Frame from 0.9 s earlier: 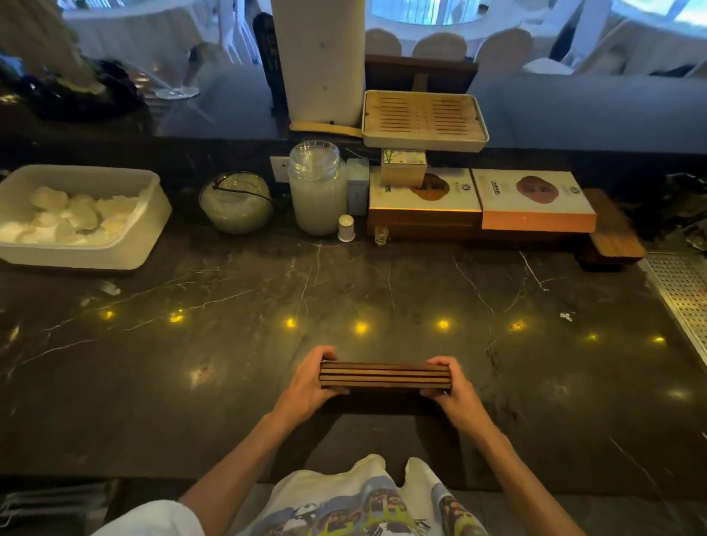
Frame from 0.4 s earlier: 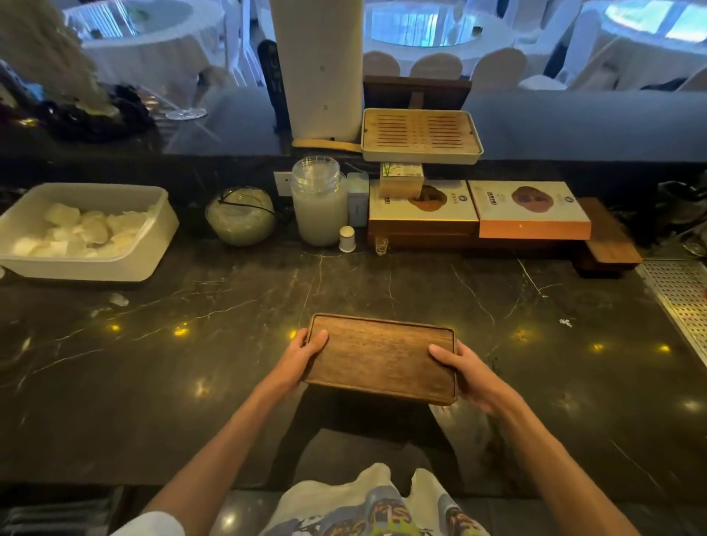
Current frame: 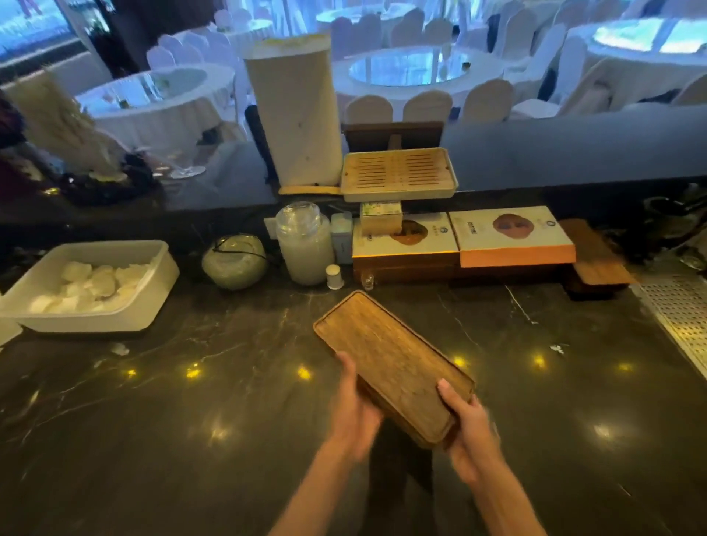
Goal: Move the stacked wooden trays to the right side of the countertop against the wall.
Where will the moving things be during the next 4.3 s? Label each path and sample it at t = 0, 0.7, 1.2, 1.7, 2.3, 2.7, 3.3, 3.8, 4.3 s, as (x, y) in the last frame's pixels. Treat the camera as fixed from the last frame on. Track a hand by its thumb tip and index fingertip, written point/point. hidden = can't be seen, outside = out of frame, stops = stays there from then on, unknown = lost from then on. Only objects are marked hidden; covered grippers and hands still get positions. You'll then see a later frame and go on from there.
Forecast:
stack of wooden trays: (394, 366) (550, 519) outside outside outside outside (609, 235) (604, 238) (601, 240)
left hand: (353, 353)/(371, 355) (553, 520)/(506, 472) outside outside outside (694, 289)/(670, 283) (606, 255)/(589, 247) (605, 267)/(584, 254) (594, 259)/(599, 263)
right hand: (433, 387)/(432, 376) (591, 486)/(579, 447) outside outside outside outside (621, 238)/(612, 238) (614, 246)/(605, 244) (617, 248)/(607, 242)

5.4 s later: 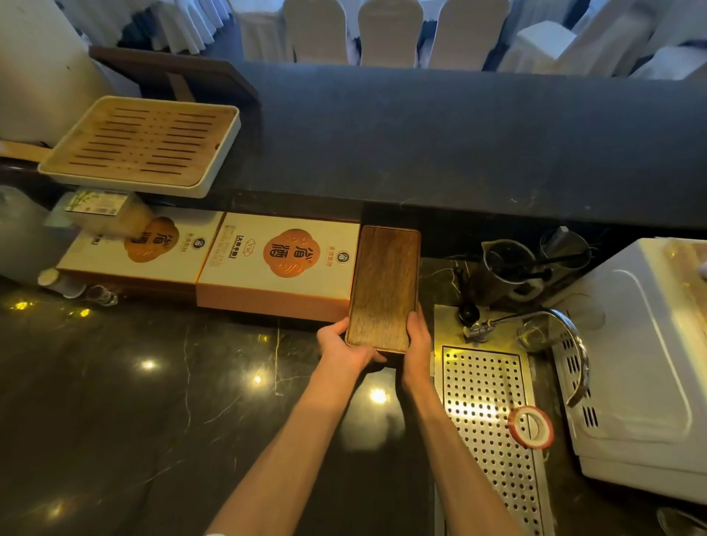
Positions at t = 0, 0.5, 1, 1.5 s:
left hand: (388, 358)/(368, 326) (369, 321)/(366, 314) (367, 320)/(365, 314) (384, 347)/(368, 309)

